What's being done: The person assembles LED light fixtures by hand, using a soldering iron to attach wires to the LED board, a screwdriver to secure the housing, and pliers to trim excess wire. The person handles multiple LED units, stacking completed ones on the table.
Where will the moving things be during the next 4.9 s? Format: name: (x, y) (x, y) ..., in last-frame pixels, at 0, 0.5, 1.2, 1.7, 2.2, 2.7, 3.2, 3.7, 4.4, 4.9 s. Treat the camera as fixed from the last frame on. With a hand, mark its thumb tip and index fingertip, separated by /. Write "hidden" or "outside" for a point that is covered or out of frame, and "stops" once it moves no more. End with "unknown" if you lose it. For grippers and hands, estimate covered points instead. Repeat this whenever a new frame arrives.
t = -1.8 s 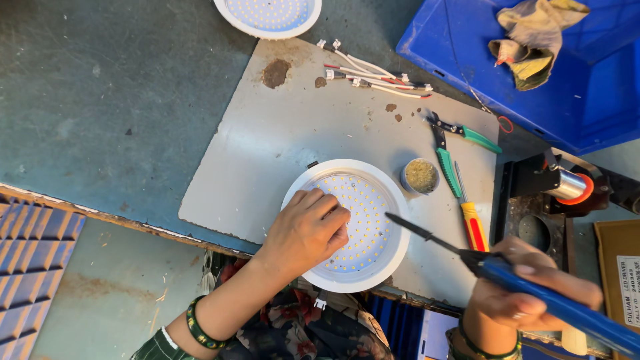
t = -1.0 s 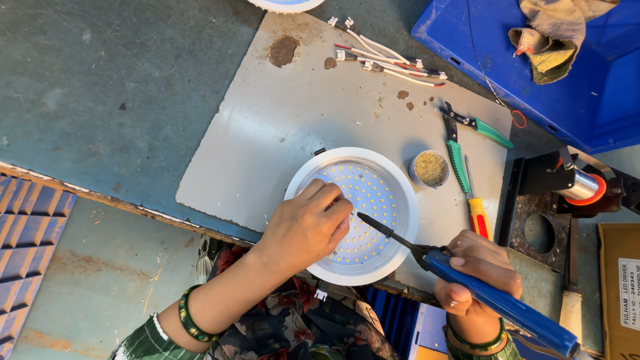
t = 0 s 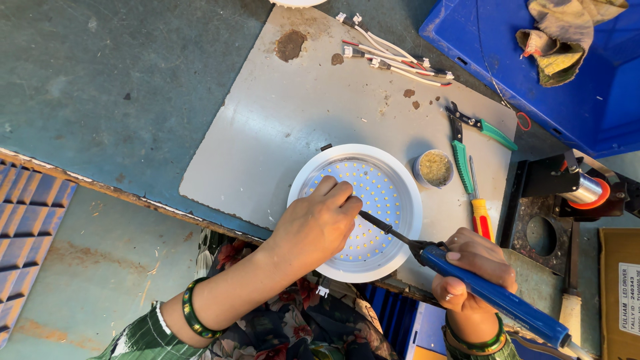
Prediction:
blue soldering iron: (464, 277) (381, 289) (522, 305) (633, 236) outside outside outside outside outside outside
round white LED fixture: (355, 213) (300, 218) (325, 210) (378, 168) (387, 154) (411, 165) (432, 174) (461, 204) (472, 221) (477, 230)
left hand: (350, 219)/(351, 213) (291, 226)/(295, 215) (314, 218)/(321, 204) (370, 244)/(391, 224) (352, 82)/(373, 79) (403, 187)/(421, 168) (431, 185)/(425, 183) (462, 203)/(463, 202) (451, 238)/(468, 222) (459, 244)/(472, 230)
right hand: (450, 283)/(469, 255) (351, 291)/(379, 259) (538, 318)/(539, 285) outside outside outside outside outside outside outside

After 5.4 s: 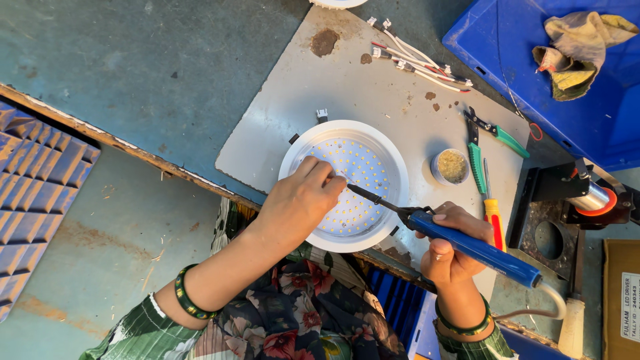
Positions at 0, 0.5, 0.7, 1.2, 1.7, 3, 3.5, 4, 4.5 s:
blue soldering iron: (444, 232) (440, 240) (437, 241) (439, 240) (423, 228) hidden hidden hidden outside
round white LED fixture: (344, 186) (341, 191) (339, 193) (343, 194) (337, 184) (320, 129) outside outside outside
left hand: (330, 198)/(338, 185) (328, 202)/(334, 191) (325, 204)/(333, 193) (329, 201)/(335, 192) (322, 192)/(328, 183) (290, 190)/(320, 178) outside outside (163, 66)/(147, 25)
right hand: (437, 246)/(448, 218) (435, 254)/(446, 225) (432, 256)/(444, 227) (431, 251)/(446, 225) (411, 239)/(431, 212) (632, 193)/(632, 197) (418, 187)/(422, 187) (367, 229)/(370, 228) (345, 255)/(347, 248)

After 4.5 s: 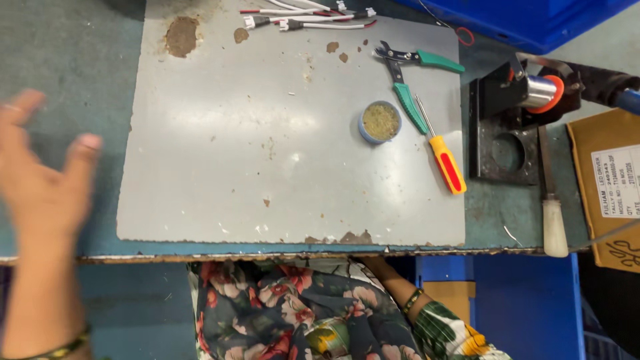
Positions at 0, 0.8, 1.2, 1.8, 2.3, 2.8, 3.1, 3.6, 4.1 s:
round white LED fixture: (213, 27) (213, 27) outside outside (212, 158) (248, 161) (258, 168) (267, 181) (265, 166)
yellow and red screwdriver: (441, 150) (441, 150) (441, 150) (441, 150) (446, 123) (341, 213) (350, 216) (351, 214) (354, 219)
left hand: (87, 148)/(48, 119) (208, 69)/(183, 13) outside (35, 63)/outside (196, 174)/(162, 139) (250, 182)/(219, 151) (265, 197)/(239, 169) (279, 219)/(264, 204) (271, 197)/(252, 177)
right hand: (339, 225)/(339, 217) (261, 243)/(254, 223) (245, 233)/(241, 221) (349, 265)/(344, 250) (444, 138)/(461, 126) (361, 232)/(353, 209) (362, 233)/(358, 210) (378, 214)/(354, 211) (371, 236)/(363, 215)

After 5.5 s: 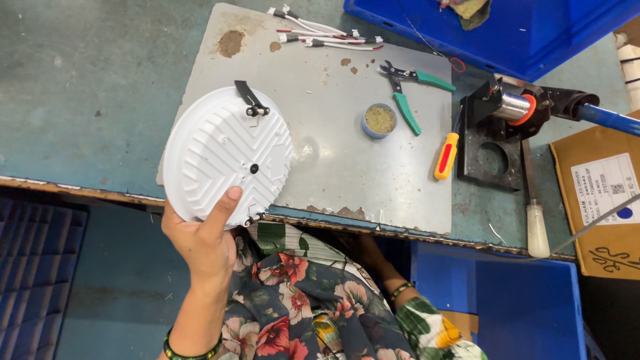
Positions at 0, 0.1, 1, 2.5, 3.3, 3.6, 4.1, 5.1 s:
round white LED fixture: (228, 157) (229, 157) (264, 155) (244, 184) (241, 183) (245, 179) (298, 183) (321, 191)
red and white wire with connector: hidden hidden (362, 32) (392, 95) (446, 64) (435, 93) (335, 203) hidden
left hand: (235, 190)/(203, 166) (236, 190)/(204, 166) (269, 190)/(245, 175) (254, 212)/(224, 178) (251, 213)/(215, 182) (257, 209)/(222, 183) (306, 217)/(286, 200) (326, 223)/(312, 209)
right hand: (337, 234)/(333, 222) (333, 235)/(334, 224) (361, 44)/(360, 41) (396, 100)/(395, 98) (413, 95)/(408, 96) (423, 88)/(423, 84) (334, 202)/(336, 205) (342, 201)/(349, 197)

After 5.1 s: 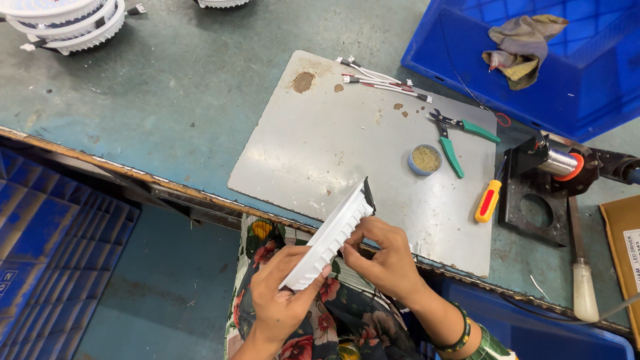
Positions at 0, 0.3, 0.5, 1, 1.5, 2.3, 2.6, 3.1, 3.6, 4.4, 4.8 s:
round white LED fixture: (327, 238) (336, 239) (336, 242) (357, 275) (330, 282) (325, 281) (329, 285) (335, 296) (337, 303) (325, 297) (330, 290)
left hand: (327, 269)/(315, 254) (329, 279)/(328, 261) (334, 284)/(334, 268) (355, 324)/(357, 321) (337, 326)/(338, 322) (332, 322)/(335, 316) (335, 329)/(338, 321) (338, 340)/(342, 327) (337, 348)/(343, 337) (330, 341)/(327, 324) (337, 333)/(334, 317)
right hand: (347, 250)/(354, 247) (344, 256)/(351, 240) (347, 262)/(351, 242) (368, 269)/(352, 256) (353, 295)/(352, 271) (332, 300)/(339, 278) (342, 289)/(338, 264) (347, 288)/(333, 280) (357, 293)/(336, 284) (335, 312)/(331, 290) (339, 304)/(349, 285)

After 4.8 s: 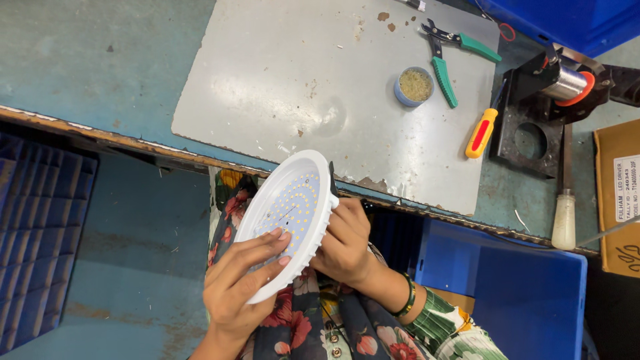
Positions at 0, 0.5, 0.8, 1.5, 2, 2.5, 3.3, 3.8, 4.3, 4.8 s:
round white LED fixture: (283, 226) (317, 233) (318, 231) (273, 204) (274, 208) (277, 212) (222, 213) (202, 223) (257, 220) (264, 223)
red and white wire with connector: hidden hidden hidden (321, 230) (324, 229) (323, 250) (326, 261) (313, 302) (307, 244) (312, 246)
left hand: (292, 267)/(286, 254) (319, 272)/(323, 272) (314, 275)/(315, 269) (279, 241)/(263, 215) (277, 244)/(261, 216) (270, 241)/(255, 213) (220, 248)/(193, 225) (203, 261)/(175, 238) (259, 255)/(240, 228) (262, 254)/(245, 228)
right hand: (297, 239)/(304, 220) (331, 224)/(321, 219) (344, 212)/(340, 206) (325, 235)/(325, 227) (330, 228)/(322, 230) (323, 250)/(321, 239) (345, 243)/(338, 229) (322, 309)/(315, 306) (313, 242)/(306, 243) (316, 250)/(314, 242)

